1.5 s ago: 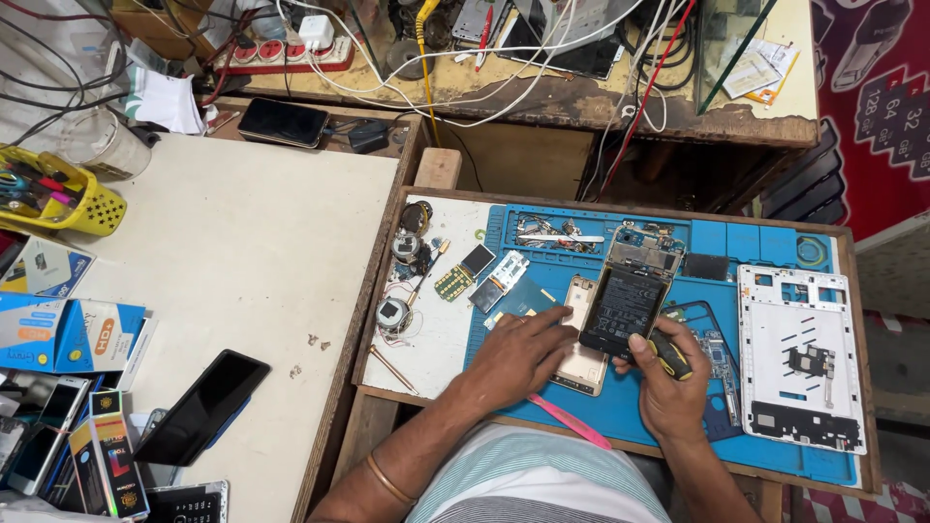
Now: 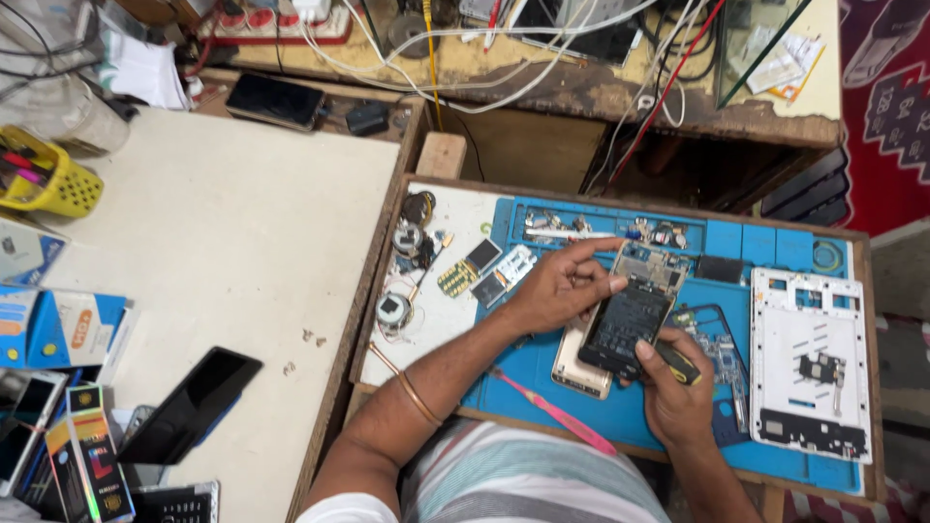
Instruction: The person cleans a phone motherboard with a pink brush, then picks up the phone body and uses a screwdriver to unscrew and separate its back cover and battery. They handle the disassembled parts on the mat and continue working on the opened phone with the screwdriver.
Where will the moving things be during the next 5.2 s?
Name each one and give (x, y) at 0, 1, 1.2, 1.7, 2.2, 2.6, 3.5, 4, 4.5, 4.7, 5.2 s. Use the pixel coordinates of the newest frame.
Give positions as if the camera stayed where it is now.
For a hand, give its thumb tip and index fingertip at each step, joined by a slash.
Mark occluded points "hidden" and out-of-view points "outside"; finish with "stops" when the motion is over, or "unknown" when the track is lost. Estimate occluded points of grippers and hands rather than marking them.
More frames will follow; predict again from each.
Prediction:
opened phone body with black battery: (632, 309) (623, 308) (624, 309) (622, 309) (619, 301) (618, 302) (627, 302) (609, 278) (568, 239) (561, 246) (570, 274)
black and yellow screwdriver: (673, 360) (666, 358) (664, 359) (666, 360) (664, 359) (662, 361) (670, 363) (658, 367) (640, 370) (645, 378) (636, 360)
left hand: (617, 286)/(626, 242) (619, 285)/(632, 235) (618, 285)/(631, 235) (615, 290)/(626, 240) (610, 278)/(616, 230) (610, 283)/(617, 232) (612, 297)/(619, 244) (595, 271)/(602, 269) (549, 235)/(568, 224) (546, 226)/(562, 234) (561, 251)/(577, 257)
right hand: (643, 347)/(640, 335) (633, 347)/(630, 335) (632, 347)/(629, 335) (634, 347)/(629, 336) (631, 347)/(627, 335) (625, 352)/(627, 337) (638, 350)/(635, 335) (626, 357)/(628, 338) (621, 384)/(629, 341) (612, 387)/(638, 343) (608, 375)/(639, 332)

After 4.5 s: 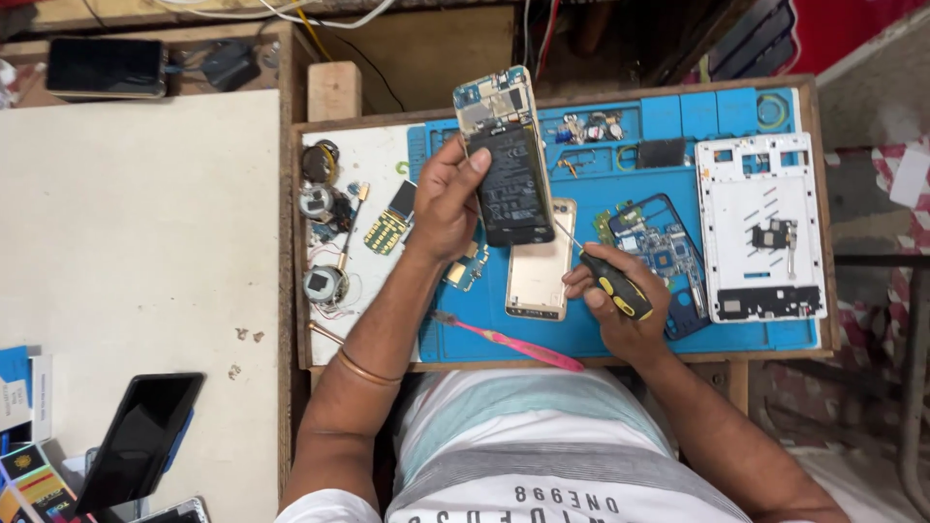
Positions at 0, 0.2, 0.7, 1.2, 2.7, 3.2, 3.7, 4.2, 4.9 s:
opened phone body with black battery: (504, 157) (499, 166) (516, 193) (521, 198) (501, 140) (498, 142) (529, 173) (571, 219) (576, 218)
black and yellow screwdriver: (603, 275) (609, 282) (597, 267) (609, 255) (567, 287) (590, 274) (616, 240) (623, 247) (625, 239)
left hand: (483, 157)/(502, 139) (478, 147)/(498, 152) (501, 171)/(520, 173) (506, 177)/(524, 178) (494, 149)/(492, 134) (487, 147)/(490, 132) (517, 173)/(522, 140) (539, 214)/(532, 142) (544, 272)/(552, 228)
right hand: (587, 293)/(589, 248) (578, 299)/(597, 248) (572, 289)/(595, 238) (585, 277)/(608, 229) (549, 299)/(554, 263) (565, 283)/(578, 245) (602, 264)/(606, 229) (595, 256)/(616, 221) (603, 243)/(615, 209)

